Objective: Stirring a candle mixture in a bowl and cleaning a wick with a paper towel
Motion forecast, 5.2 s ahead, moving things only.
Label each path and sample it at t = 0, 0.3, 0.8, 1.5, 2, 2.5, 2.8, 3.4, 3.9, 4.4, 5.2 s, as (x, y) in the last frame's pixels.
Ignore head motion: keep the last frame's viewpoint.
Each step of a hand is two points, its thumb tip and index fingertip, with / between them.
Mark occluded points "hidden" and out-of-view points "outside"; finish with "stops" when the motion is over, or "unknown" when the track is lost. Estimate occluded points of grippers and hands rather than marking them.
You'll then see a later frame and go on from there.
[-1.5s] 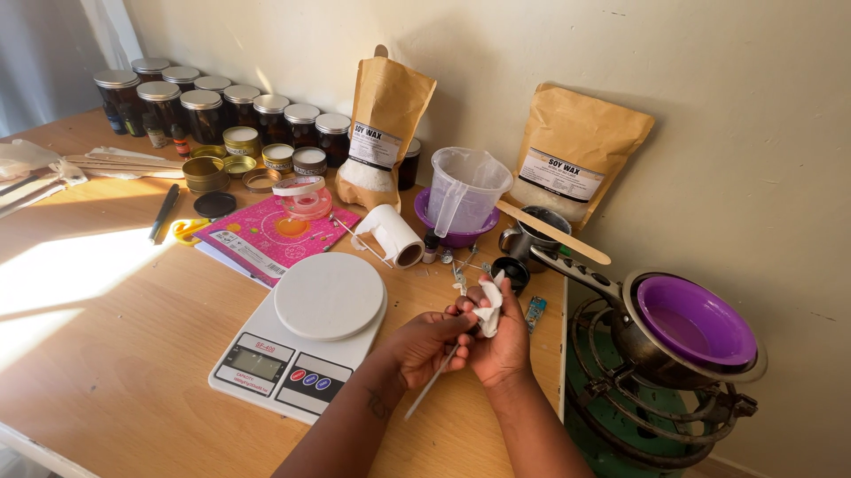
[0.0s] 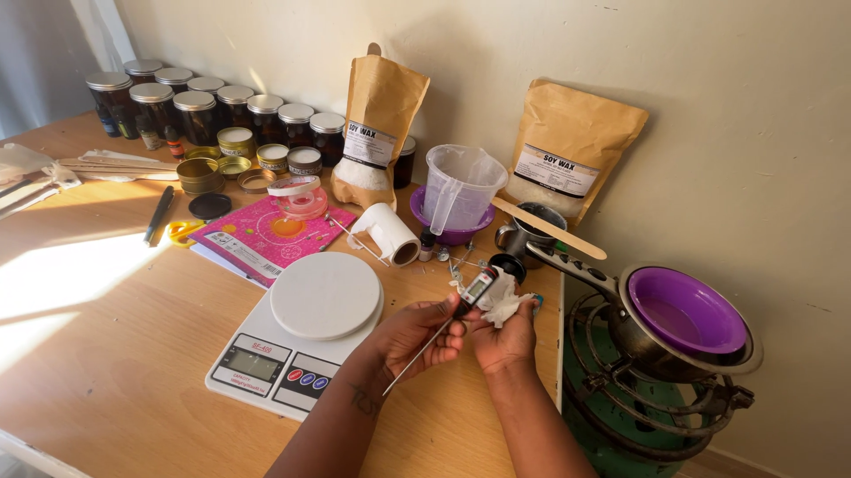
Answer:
digital probe thermometer: (456, 315) (464, 313) (464, 312) (507, 268) (446, 275) (371, 253) (464, 324) (472, 345) (463, 349) (453, 345) hidden
crumpled white paper towel: (503, 301) (486, 296) (479, 292) (485, 304) (441, 337) (448, 303) (457, 282) (485, 304) (480, 307) (492, 290) (469, 323)
left hand: (458, 295)/(464, 317) (466, 296)/(473, 321) (468, 293)/(470, 319) (463, 308)/(459, 325) (441, 280)/(448, 261) (366, 246)/(382, 244) (465, 304)/(463, 317) (466, 287)/(468, 293) (471, 318)/(468, 328) (462, 295)/(461, 319) (464, 291)/(455, 286)
right hand: (540, 284)/(504, 276) (519, 274)/(478, 286) (494, 272)/(468, 278) (504, 277)/(482, 279) (444, 301)/(429, 305) (456, 292)/(450, 292) (493, 267)/(465, 294) (492, 276)/(479, 298) (490, 282)/(479, 275) (515, 285)/(502, 272) (479, 282)/(458, 292)

